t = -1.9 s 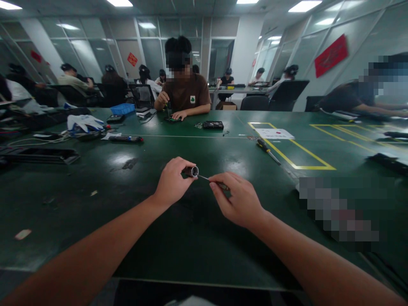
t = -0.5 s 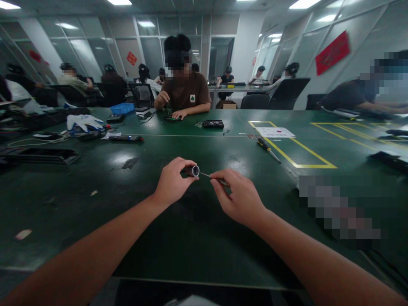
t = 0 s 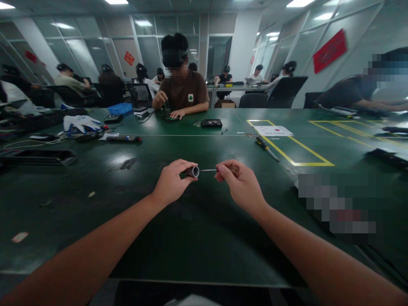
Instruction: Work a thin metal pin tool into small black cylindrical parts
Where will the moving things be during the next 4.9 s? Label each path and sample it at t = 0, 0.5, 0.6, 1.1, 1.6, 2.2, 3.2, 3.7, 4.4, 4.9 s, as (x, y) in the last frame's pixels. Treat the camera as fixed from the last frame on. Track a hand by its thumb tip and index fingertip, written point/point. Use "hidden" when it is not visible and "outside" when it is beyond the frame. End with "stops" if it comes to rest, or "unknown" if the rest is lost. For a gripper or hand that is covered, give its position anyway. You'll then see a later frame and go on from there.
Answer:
right hand: (219, 167)/(216, 169) (215, 170)/(212, 172) (219, 166)/(215, 168) (216, 171)/(213, 171) (215, 174)/(211, 174) (214, 177)/(210, 177) (221, 172)/(216, 172) (219, 166)/(216, 169) (214, 174)/(210, 174) (223, 165)/(220, 167)

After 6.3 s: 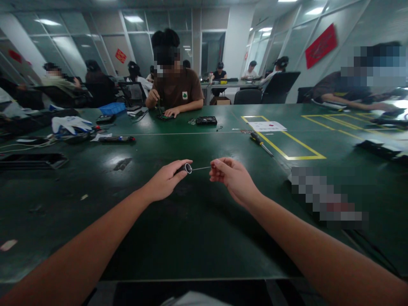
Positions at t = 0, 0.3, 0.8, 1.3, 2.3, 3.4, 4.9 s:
thin metal pin tool: (210, 167) (207, 172) (206, 173) (204, 177) (204, 175) (206, 172) (206, 170)
small black cylinder with silver rim: (186, 169) (185, 175) (183, 171) (185, 170) (183, 175) (182, 177) (183, 185)
left hand: (187, 171)/(193, 162) (190, 183)/(193, 168) (186, 175)/(189, 167) (187, 176)/(191, 166) (189, 180)/(190, 177) (187, 183)/(187, 179) (190, 190)/(185, 181)
right hand: (214, 160)/(212, 164) (207, 170)/(205, 171) (206, 174)/(203, 174) (202, 180)/(198, 178) (204, 175)/(201, 175) (208, 167)/(207, 170) (209, 169)/(206, 170)

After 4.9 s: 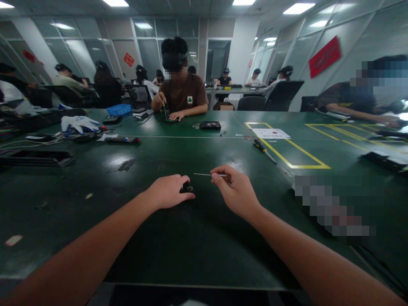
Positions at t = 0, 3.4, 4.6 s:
small black cylinder with silver rim: (187, 188) (84, 165) (194, 176)
left hand: (193, 194)/(189, 185) (88, 157)/(88, 148) (199, 184)/(199, 172)

